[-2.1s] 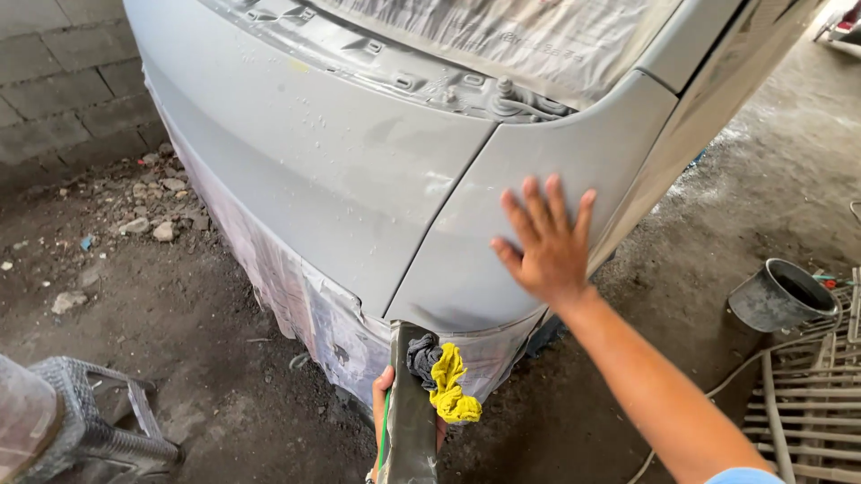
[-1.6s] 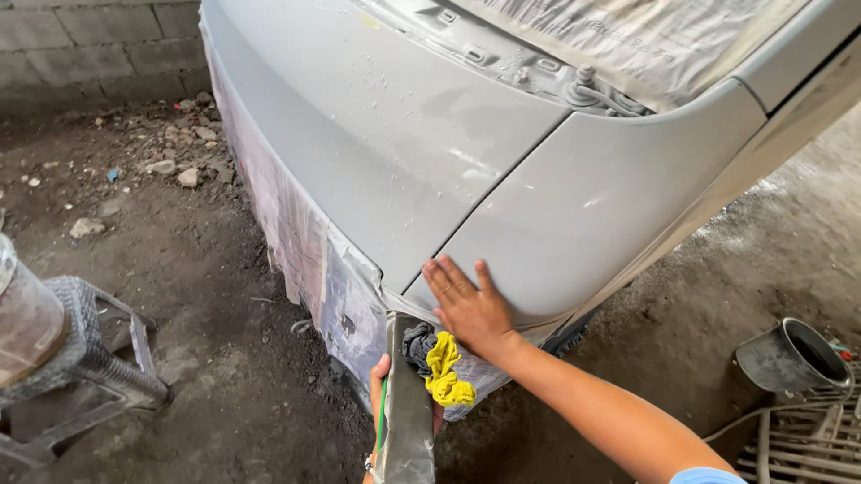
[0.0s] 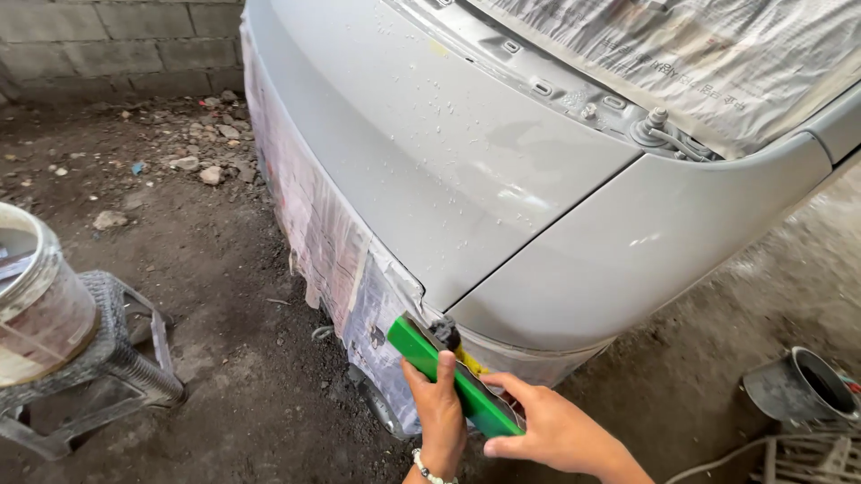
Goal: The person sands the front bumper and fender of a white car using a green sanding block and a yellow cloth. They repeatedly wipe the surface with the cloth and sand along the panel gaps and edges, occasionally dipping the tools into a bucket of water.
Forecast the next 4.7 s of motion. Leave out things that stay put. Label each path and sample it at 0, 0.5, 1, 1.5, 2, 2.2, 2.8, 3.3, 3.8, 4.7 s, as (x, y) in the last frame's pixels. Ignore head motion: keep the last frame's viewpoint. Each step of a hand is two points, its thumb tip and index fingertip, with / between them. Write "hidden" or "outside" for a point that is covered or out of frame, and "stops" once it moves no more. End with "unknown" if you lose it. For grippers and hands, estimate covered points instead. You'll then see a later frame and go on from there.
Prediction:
green sanding block with sandpaper: (457, 376) (479, 366) (536, 338) (555, 283) (525, 287) (510, 283) (520, 280) (487, 304) (462, 321) (491, 305)
yellow and gray cloth bundle: (457, 347) (421, 345) (473, 360) (414, 309) (415, 297) (412, 287) (402, 281) (399, 277) (393, 269) (389, 327)
left hand: (449, 355)/(432, 345) (479, 349)/(462, 326) (533, 390)/(516, 333) (424, 320)/(424, 304) (424, 311)/(425, 290) (425, 302)/(424, 274) (412, 297)/(413, 264) (407, 294)/(402, 258) (405, 278)/(400, 245) (400, 313)/(403, 305)
right hand: (485, 451)/(476, 379) (481, 417)/(496, 334) (517, 369)/(547, 302) (517, 280)/(518, 241) (489, 275)/(488, 241) (464, 267)/(473, 242) (479, 258)/(486, 237) (435, 288)/(436, 267) (419, 305)/(410, 287) (444, 295)/(435, 275)

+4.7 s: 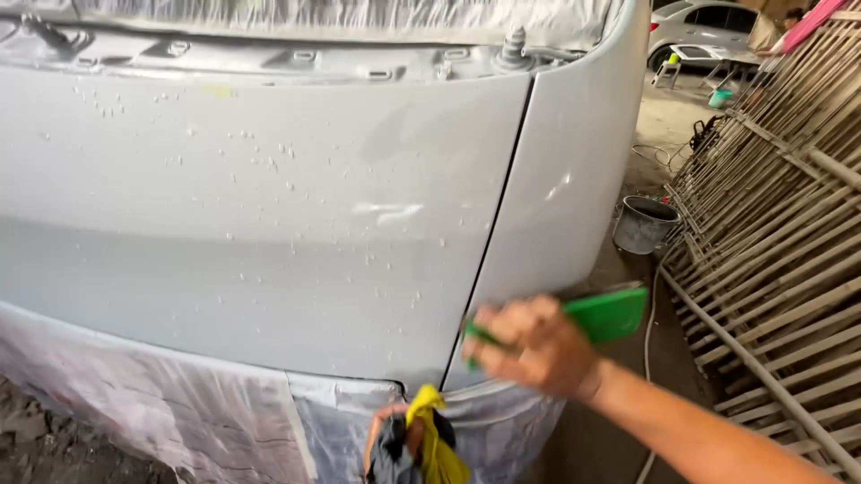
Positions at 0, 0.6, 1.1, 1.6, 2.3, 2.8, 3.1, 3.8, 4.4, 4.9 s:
green sanding block with sandpaper: (556, 324) (561, 317) (565, 328) (588, 300) (587, 335) (608, 272) (608, 285) (607, 247) (620, 242) (608, 273)
yellow and gray cloth bundle: (416, 441) (431, 435) (446, 429) (447, 286) (476, 314) (484, 314) (484, 325) (482, 352) (485, 362) (483, 359)
right hand: (489, 357)/(472, 343) (493, 346)/(480, 331) (493, 336)/(491, 322) (506, 340)/(500, 309) (534, 354)/(514, 352) (551, 284)/(586, 250) (576, 267)/(613, 241) (505, 249)/(517, 193) (514, 277)/(502, 223) (512, 302)/(500, 258)

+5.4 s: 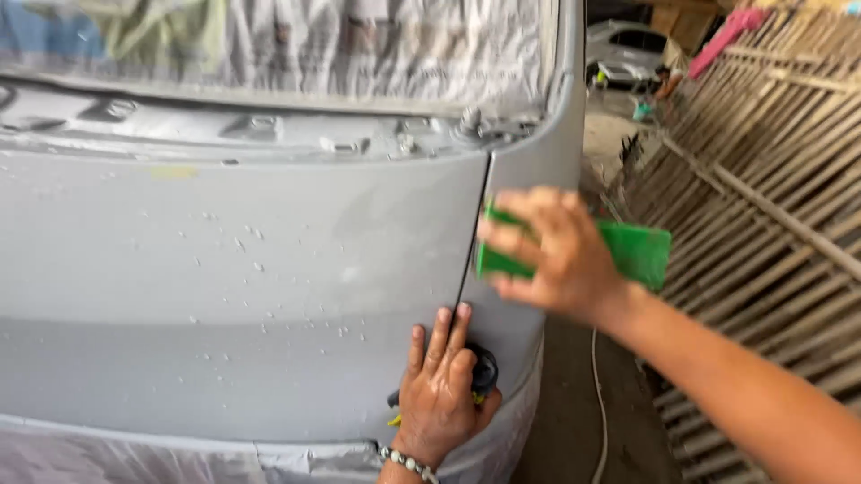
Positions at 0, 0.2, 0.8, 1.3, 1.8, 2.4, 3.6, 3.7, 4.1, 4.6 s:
green sanding block with sandpaper: (573, 249) (579, 198) (568, 270) (562, 348) (553, 361) (563, 351) (568, 469) (557, 459) (464, 444) outside
yellow and gray cloth bundle: (471, 374) (470, 376) (474, 363) (493, 363) (495, 356) (536, 342) (533, 375) (509, 372) (432, 413) (430, 437)
left hand: (488, 384)/(469, 363) (489, 386)/(466, 365) (488, 379)/(468, 359) (488, 369)/(491, 340) (490, 366)/(514, 308) (531, 346)/(566, 288) (542, 386)/(539, 350) (522, 373)/(509, 338) (436, 394)/(423, 358) (429, 423)/(426, 426)
right hand: (498, 241)/(502, 189) (499, 236)/(506, 186) (514, 285)/(550, 250) (534, 318)/(572, 291) (525, 331)/(561, 297) (582, 278)/(598, 265) (592, 400)/(542, 402) (568, 375)/(528, 382) (455, 374)/(445, 388) (450, 413)/(433, 435)

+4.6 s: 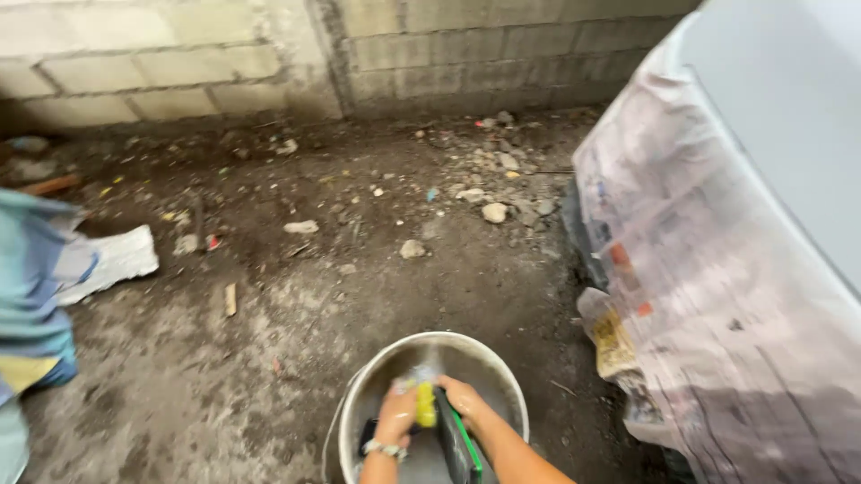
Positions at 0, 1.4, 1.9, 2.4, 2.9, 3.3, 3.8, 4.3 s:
green sanding block with sandpaper: (457, 437) (491, 353) (496, 361) (503, 372) (475, 449) (514, 431) (498, 445) (488, 478)
yellow and gray cloth bundle: (424, 401) hidden hidden (493, 225) (499, 281) (504, 317) (509, 355) hidden
left hand: (419, 390)/(420, 390) (464, 187)/(449, 179) (505, 282)/(500, 260) (487, 241)/(501, 209) (451, 390)/(476, 357) (518, 241)/(508, 217) (504, 355)/(508, 336) (493, 378)/(502, 351)
right hand: (429, 381)/(420, 401) (499, 284)/(491, 271) (525, 303)/(503, 305) (526, 305)/(513, 296) (499, 384)/(496, 366) (534, 375)/(522, 363) (536, 386)/(512, 377) (518, 429)/(498, 417)

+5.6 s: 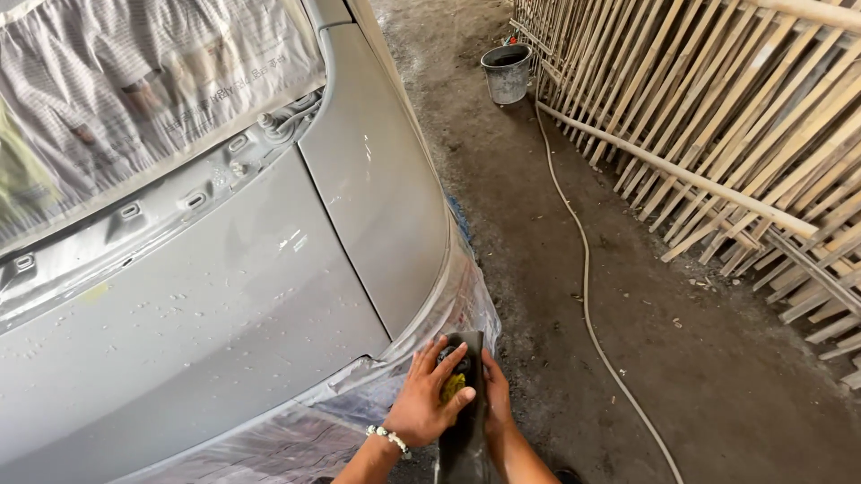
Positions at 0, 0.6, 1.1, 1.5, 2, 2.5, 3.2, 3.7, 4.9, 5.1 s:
green sanding block with sandpaper: (464, 414) (495, 394) (479, 397) (483, 396) (475, 402) (471, 392) (414, 316) (353, 329) (349, 335) (370, 305)
yellow and gray cloth bundle: (453, 378) (481, 376) (460, 380) (464, 375) (455, 379) (446, 375) (437, 387) (443, 354) (456, 350) (445, 354)
left hand: (465, 391)/(459, 348) (410, 328)/(390, 292) (429, 368)/(383, 344) (427, 380)/(384, 350) (428, 380)/(384, 351) (422, 378)/(384, 353) (419, 398)/(425, 375) (433, 363)/(406, 367) (449, 347)/(398, 385) (443, 352)/(393, 385)
right hand: (484, 352)/(456, 349) (511, 330)/(467, 333) (482, 332)/(439, 349) (483, 326)/(441, 344) (474, 332)/(435, 351) (456, 324)/(424, 346) (416, 364)/(374, 370) (403, 360)/(389, 381) (402, 368)/(392, 381) (414, 347)/(400, 367)

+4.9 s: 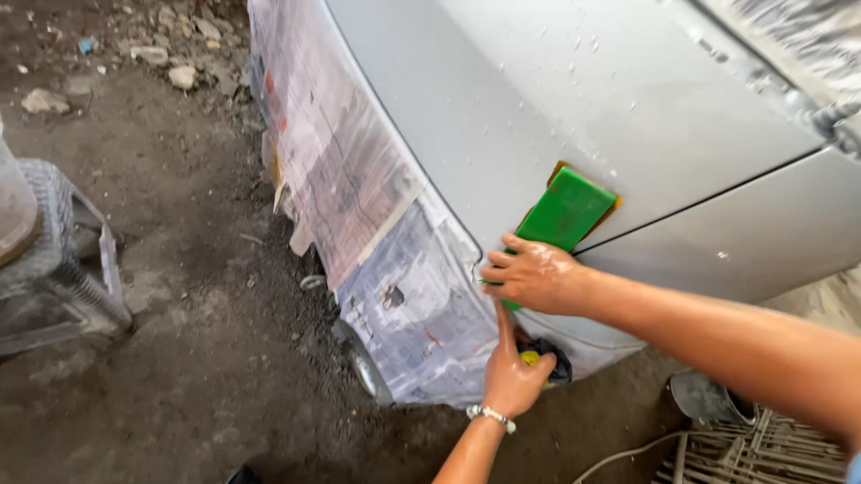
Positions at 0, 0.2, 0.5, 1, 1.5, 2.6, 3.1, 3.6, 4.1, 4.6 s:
green sanding block with sandpaper: (554, 231) (599, 250) (630, 315) (631, 324) (604, 305) (575, 312) (586, 308) (569, 303) (582, 303) (593, 315)
yellow and gray cloth bundle: (543, 362) (535, 349) (537, 352) (516, 349) (507, 354) (460, 337) stops
left hand: (546, 353)/(482, 296) (537, 346)/(480, 290) (541, 350)/(488, 285) (517, 344)/(490, 274) (501, 349)/(496, 281) (465, 321)/(474, 253) (458, 322)/(473, 257) (458, 324)/(476, 259) (456, 322)/(470, 256) (455, 327)/(477, 264)
right hand: (518, 298)/(497, 289) (547, 309)/(518, 295) (553, 313)/(535, 283) (565, 308)/(546, 283) (538, 294)/(526, 267) (514, 291)/(504, 260) (521, 291)/(500, 263) (511, 287)/(499, 259) (524, 294)/(501, 265) (530, 285)/(532, 257)

